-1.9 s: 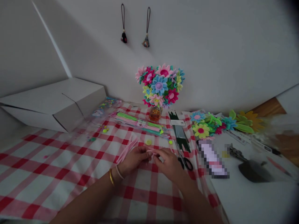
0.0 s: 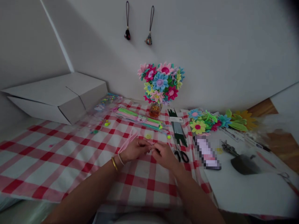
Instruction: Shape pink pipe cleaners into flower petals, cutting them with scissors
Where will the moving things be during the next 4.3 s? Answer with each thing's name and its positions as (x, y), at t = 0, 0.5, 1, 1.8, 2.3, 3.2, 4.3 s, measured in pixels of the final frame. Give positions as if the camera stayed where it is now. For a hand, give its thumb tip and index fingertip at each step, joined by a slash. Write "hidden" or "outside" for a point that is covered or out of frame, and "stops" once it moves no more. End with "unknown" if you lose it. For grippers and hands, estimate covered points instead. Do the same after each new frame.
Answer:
left hand: (152, 148)/(152, 151) (150, 144)/(151, 147) (152, 146)/(153, 148) (152, 146)/(153, 146) (151, 144)/(152, 146) (149, 140)/(149, 143) (150, 140)/(149, 145)
right hand: (154, 150)/(154, 154) (152, 147)/(150, 146) (154, 142)/(154, 150) (154, 144)/(152, 150) (154, 145)/(152, 148) (154, 144)/(153, 142) (152, 144)/(151, 143)

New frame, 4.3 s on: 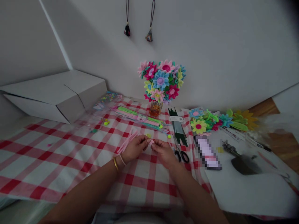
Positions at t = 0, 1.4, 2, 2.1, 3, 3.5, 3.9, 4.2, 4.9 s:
left hand: (150, 140)/(149, 145) (150, 141)/(150, 144) (150, 141)/(150, 144) (150, 140)/(151, 142) (151, 143)/(151, 144) (152, 147)/(153, 146) stops

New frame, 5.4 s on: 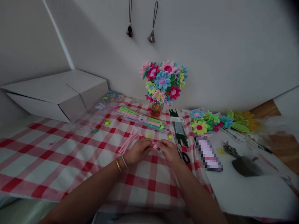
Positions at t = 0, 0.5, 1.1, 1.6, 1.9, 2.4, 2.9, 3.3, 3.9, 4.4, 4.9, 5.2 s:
pink pipe cleaner petal: (155, 146) (156, 146) (152, 139) (151, 143) (151, 142) (153, 140) (158, 136) (158, 142) (157, 143) (157, 143) (157, 143) hidden
pink pipe cleaner: hidden hidden hidden hidden hidden hidden hidden hidden (128, 143) (132, 141) (137, 142) (144, 151)
left hand: (154, 148)/(154, 151) (155, 149)/(157, 149) (152, 144)/(153, 144) (153, 146)/(153, 146) (153, 144)/(152, 146) (150, 139)/(152, 142) unknown
right hand: (158, 142)/(156, 146) (158, 142)/(156, 145) (154, 145)/(152, 146) (153, 150)/(153, 151) (155, 147)/(153, 149) (156, 143)/(154, 145) (161, 140)/(159, 141) (162, 140)/(159, 140) (165, 138)/(163, 139) (164, 138)/(161, 139) (162, 140)/(159, 139) (155, 147)/(150, 145)

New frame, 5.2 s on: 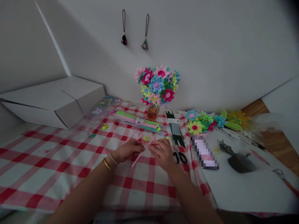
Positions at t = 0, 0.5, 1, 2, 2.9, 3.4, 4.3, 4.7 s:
pink pipe cleaner: (141, 153) (142, 155) (149, 151) (146, 154) (151, 145) (151, 144) (150, 149) (149, 147)
left hand: (145, 149)/(143, 151) (147, 151)/(144, 153) (149, 149)/(150, 149) (149, 148)/(151, 150) (148, 147)/(151, 147) (147, 146)/(148, 151) (150, 150)/(151, 155) (148, 148)/(149, 152)
right hand: (152, 149)/(147, 147) (149, 151)/(147, 150) (152, 147)/(151, 149) (150, 149)/(149, 148) (157, 142)/(156, 142) (159, 141)/(159, 141) (155, 144)/(154, 144) (155, 146)/(153, 141)

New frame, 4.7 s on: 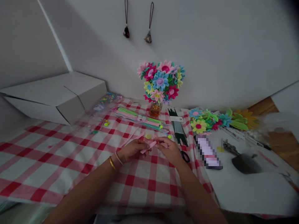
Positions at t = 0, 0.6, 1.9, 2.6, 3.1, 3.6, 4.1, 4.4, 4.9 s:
left hand: (150, 146)/(151, 150) (150, 148)/(152, 152) (151, 147)/(153, 146) (154, 145)/(156, 145) (150, 142)/(151, 141) (150, 143)/(150, 143) (153, 144)/(154, 144) (152, 144)/(153, 146) (153, 147)/(152, 151)
right hand: (157, 145)/(155, 140) (154, 148)/(151, 146) (155, 145)/(154, 146) (156, 143)/(155, 147) (154, 145)/(154, 147) (154, 147)/(152, 148) (153, 147)/(151, 149) (153, 147)/(151, 149) (158, 144)/(157, 144)

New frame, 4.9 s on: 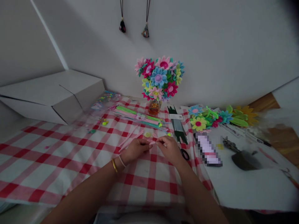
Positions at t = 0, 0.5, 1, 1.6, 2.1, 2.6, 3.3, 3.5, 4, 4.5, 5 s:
pink pipe cleaner: (152, 144) (149, 141) (150, 145) (148, 147) (148, 148) (148, 148) (149, 151) (151, 147) (149, 144) (152, 145) (150, 144)
left hand: (152, 146)/(151, 150) (150, 140)/(150, 142) (151, 145)/(151, 147) (149, 145)/(148, 149) (149, 149)/(148, 151) (149, 148)/(146, 150) (149, 151)/(149, 153) (150, 149)/(151, 151) (149, 145)/(149, 148) (150, 148)/(151, 150) (149, 145)/(148, 147)
right hand: (157, 142)/(155, 142) (151, 143)/(151, 144) (152, 146)/(152, 147) (151, 148)/(148, 144) (151, 151)/(148, 150) (151, 151)/(149, 152) (151, 153)/(151, 158) (152, 150)/(153, 156) (151, 148)/(150, 148) (152, 147)/(154, 153) (152, 147)/(150, 146)

